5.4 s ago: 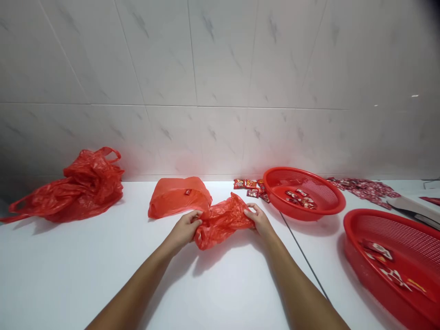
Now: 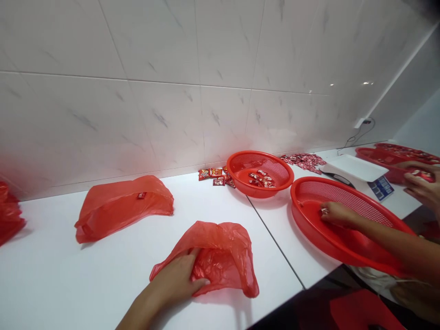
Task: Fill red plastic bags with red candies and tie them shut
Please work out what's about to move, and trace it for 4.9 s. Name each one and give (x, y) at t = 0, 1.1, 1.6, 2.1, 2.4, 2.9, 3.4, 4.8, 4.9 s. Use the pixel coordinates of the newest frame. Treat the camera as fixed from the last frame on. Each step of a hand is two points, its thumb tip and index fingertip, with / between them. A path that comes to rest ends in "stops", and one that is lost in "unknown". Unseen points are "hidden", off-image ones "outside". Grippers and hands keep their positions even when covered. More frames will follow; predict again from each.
red plastic bag: (214, 258) (212, 258) (216, 244) (200, 259) (185, 266) (189, 256) (180, 245) (187, 319) (195, 325)
handful of red candies: hidden (312, 181) (195, 280) (208, 260) (198, 252) (199, 248) hidden hidden hidden
left hand: (202, 280)/(203, 263) (198, 284)/(201, 262) (193, 284)/(198, 256) (181, 305)/(189, 285) (164, 288)/(166, 284) (144, 242)/(139, 245) (122, 200)/(121, 192) (179, 228)/(196, 257) (186, 232)/(195, 261)

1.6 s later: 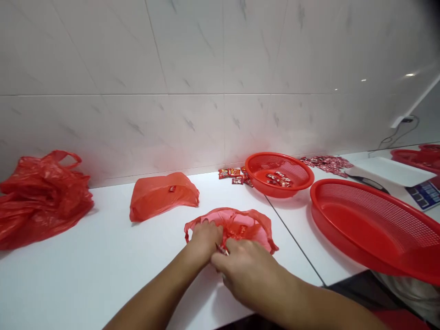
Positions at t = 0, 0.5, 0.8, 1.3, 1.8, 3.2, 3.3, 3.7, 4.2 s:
red plastic bag: (237, 229) (223, 240) (214, 240) (217, 233) (217, 215) (222, 269) (228, 273) (235, 282) (233, 259)
handful of red candies: (223, 249) (231, 242) (224, 231) (225, 227) hidden hidden hidden hidden hidden
left hand: (219, 258)/(221, 238) (210, 272)/(215, 260) (199, 253)/(200, 252) (183, 218)/(179, 220) (177, 179)/(174, 174) (215, 203)/(226, 228) (220, 206)/(225, 231) (214, 221)/(222, 224) (203, 223)/(204, 231)
right hand: (231, 270)/(220, 274) (214, 221)/(226, 227) (231, 217)/(230, 213) (253, 204)/(261, 209) (236, 165)/(229, 160) (226, 216)/(215, 221) (226, 217)/(217, 225) (251, 245)/(237, 243) (258, 241)/(271, 257)

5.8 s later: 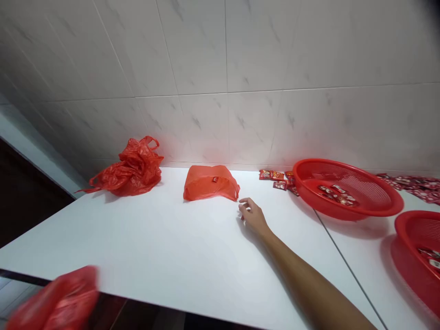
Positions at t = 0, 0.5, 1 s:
right hand: (240, 205)/(239, 204) (241, 215)/(239, 216) (239, 206)/(238, 189)

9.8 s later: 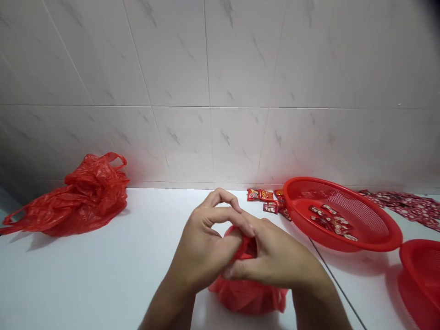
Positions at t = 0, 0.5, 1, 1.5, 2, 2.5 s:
red plastic bag: (247, 286) (255, 278) (243, 251) (240, 279) (244, 261) (241, 247)
left hand: (239, 231)/(251, 240) (246, 222)/(246, 230) (245, 248)/(246, 227) (251, 224)/(244, 189) (245, 200)/(245, 223) (219, 203)/(211, 219)
right hand: (227, 274)/(228, 245) (240, 215)/(258, 245) (250, 208)/(243, 226) (258, 226)/(250, 225) (255, 211)/(239, 208) (310, 216)/(306, 224)

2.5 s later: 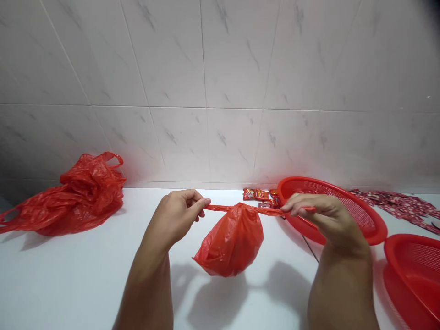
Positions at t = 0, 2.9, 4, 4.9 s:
red plastic bag with loop handles: (96, 177) (96, 177) (123, 192) (203, 202)
crumpled bunch of red plastic bags: (81, 206) (43, 215) (79, 212) (156, 221)
left hand: (212, 200)/(203, 215) (96, 225)/(89, 219) (132, 227)/(129, 220) (206, 243)/(197, 225)
right hand: (296, 211)/(292, 218) (211, 230)/(217, 213) (245, 211)/(253, 198) (222, 208)/(218, 208)

